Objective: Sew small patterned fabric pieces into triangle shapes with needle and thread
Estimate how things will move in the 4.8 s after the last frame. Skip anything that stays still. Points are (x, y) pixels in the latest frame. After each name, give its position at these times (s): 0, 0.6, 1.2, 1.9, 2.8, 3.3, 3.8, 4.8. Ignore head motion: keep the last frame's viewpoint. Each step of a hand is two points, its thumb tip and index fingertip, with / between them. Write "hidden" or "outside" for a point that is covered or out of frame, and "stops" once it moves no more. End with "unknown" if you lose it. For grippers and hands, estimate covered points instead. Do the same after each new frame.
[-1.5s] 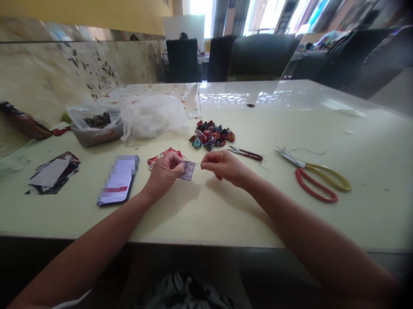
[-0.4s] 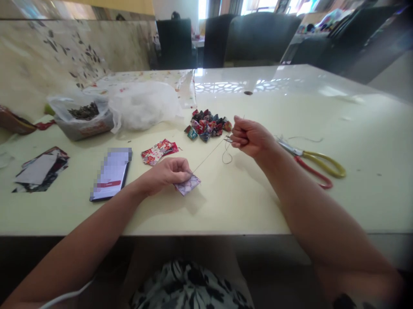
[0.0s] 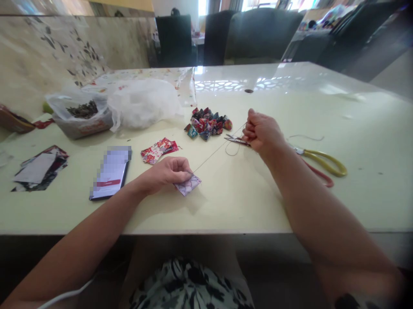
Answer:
small lilac lattice-patterned fabric piece: (187, 183) (187, 167) (185, 163) (184, 162) (184, 163) (183, 162) (183, 163) (178, 165)
sewing needle with thread: (250, 112) (193, 157) (191, 154) (190, 155) (190, 155) (190, 154) (189, 154) (185, 155)
left hand: (196, 179)/(188, 176) (189, 160)/(186, 162) (186, 156)/(182, 157) (188, 157)/(184, 158) (188, 157)/(183, 159) (187, 155)/(181, 159) (187, 154)/(184, 155) (185, 154)/(183, 155)
right hand: (245, 108)/(253, 120) (192, 158)/(195, 162) (194, 157)/(194, 162) (194, 157)/(195, 162) (194, 156)/(193, 161) (193, 156)/(193, 161) (193, 155)/(190, 159) (192, 157)/(185, 157)

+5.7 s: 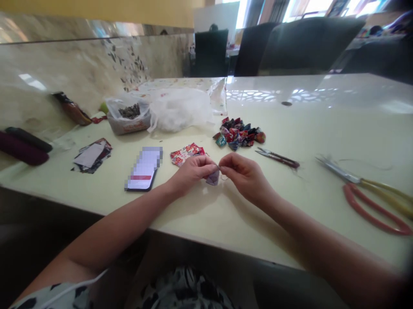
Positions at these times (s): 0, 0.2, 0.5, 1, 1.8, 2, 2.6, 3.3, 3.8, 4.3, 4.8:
small lilac lattice-patterned fabric piece: (212, 175) (211, 177) (213, 177) (218, 180) (215, 181) (216, 180) (218, 187) (216, 174) (213, 168) stops
sewing needle with thread: (218, 167) (218, 168) (217, 169) (294, 119) (242, 146) (226, 170) (264, 134) (223, 167) (229, 158) (221, 164) (221, 164)
left hand: (222, 167)/(215, 171) (225, 170)/(215, 174) (225, 173)/(215, 175) (220, 172)/(215, 173) (220, 172)/(213, 172) (220, 171)/(213, 171) (225, 178)/(216, 178) (219, 163)/(215, 165) stops
right hand: (220, 168)/(222, 171) (221, 170)/(221, 172) (222, 168)/(223, 175) (289, 116)/(288, 124) (249, 145)/(246, 148) (224, 172)/(230, 176) (258, 138)/(274, 145) (219, 169)/(226, 177) (227, 161)/(231, 167) (224, 166)/(224, 171) (225, 166)/(225, 171)

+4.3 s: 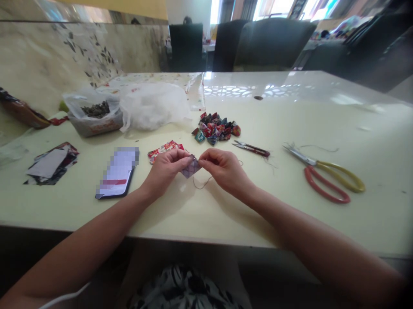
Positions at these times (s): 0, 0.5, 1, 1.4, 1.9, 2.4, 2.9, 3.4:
left hand: (194, 158)/(191, 160) (195, 158)/(191, 159) (195, 160)/(192, 161) (196, 160)/(192, 161) (194, 158)/(192, 160) (194, 159)/(191, 163) (194, 159)/(191, 162) (198, 165)/(195, 168)

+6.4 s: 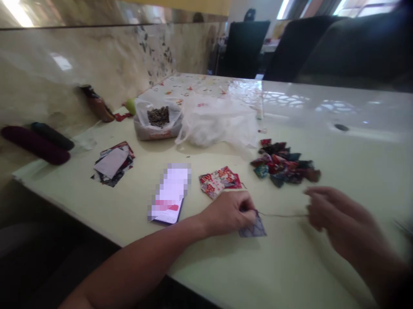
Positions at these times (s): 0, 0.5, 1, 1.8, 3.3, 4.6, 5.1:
small lilac lattice-patterned fabric piece: (252, 224) (260, 234) (263, 246) (262, 230) (261, 225) (261, 228) (261, 229)
sewing needle with thread: hidden (285, 219) (338, 193) (269, 220) (271, 216) (269, 220) (269, 219)
left hand: (253, 216)/(251, 216) (274, 226)/(259, 224) (281, 240)/(262, 234) (271, 223)/(259, 222) (270, 216)/(259, 216) (267, 221)/(260, 223) (275, 223)/(263, 220)

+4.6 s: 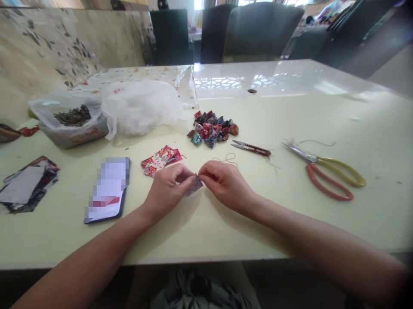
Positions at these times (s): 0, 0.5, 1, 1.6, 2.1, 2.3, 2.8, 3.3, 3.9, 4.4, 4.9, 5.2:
small lilac lattice-patterned fabric piece: (194, 185) (192, 185) (191, 186) (190, 189) (190, 191) (192, 192) (193, 191) (197, 192) (183, 178) (180, 175) (181, 174) (187, 180)
sewing needle with thread: (198, 175) (198, 174) (196, 174) (196, 176) (196, 178) (198, 179) (196, 177) (193, 175) (302, 97) (382, 118) (370, 112) (209, 153)
left hand: (195, 176)/(193, 180) (198, 175)/(194, 178) (196, 175)/(196, 178) (197, 178)/(195, 180) (197, 180)/(195, 183) (199, 181)/(196, 183) (203, 180)/(196, 183) (202, 182)/(197, 187) (188, 167)/(184, 169) (185, 165)/(181, 168) (186, 165)/(182, 166) (194, 170)/(190, 169)
right hand: (203, 175)/(204, 182) (203, 173)/(199, 179) (203, 171)/(196, 176) (204, 175)/(198, 177) (204, 178)/(200, 180) (202, 180)/(201, 182) (199, 177)/(199, 182) (202, 177)/(200, 185) (293, 94)/(300, 101) (369, 121)/(371, 113) (357, 116)/(359, 109) (209, 155)/(209, 157)

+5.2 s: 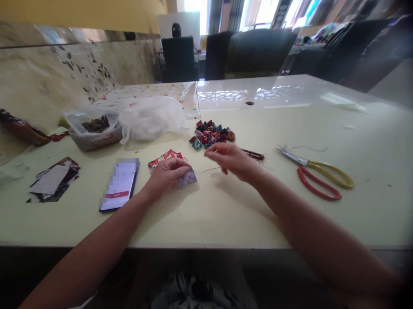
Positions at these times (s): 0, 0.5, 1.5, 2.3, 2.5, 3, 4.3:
sewing needle with thread: (205, 154) (196, 167) stops
right hand: (205, 155)/(206, 158) (195, 168)/(197, 173) (199, 167)/(197, 171) (199, 168)/(198, 172) (199, 168)/(199, 173) (200, 170)/(199, 176) (199, 168)/(197, 172)

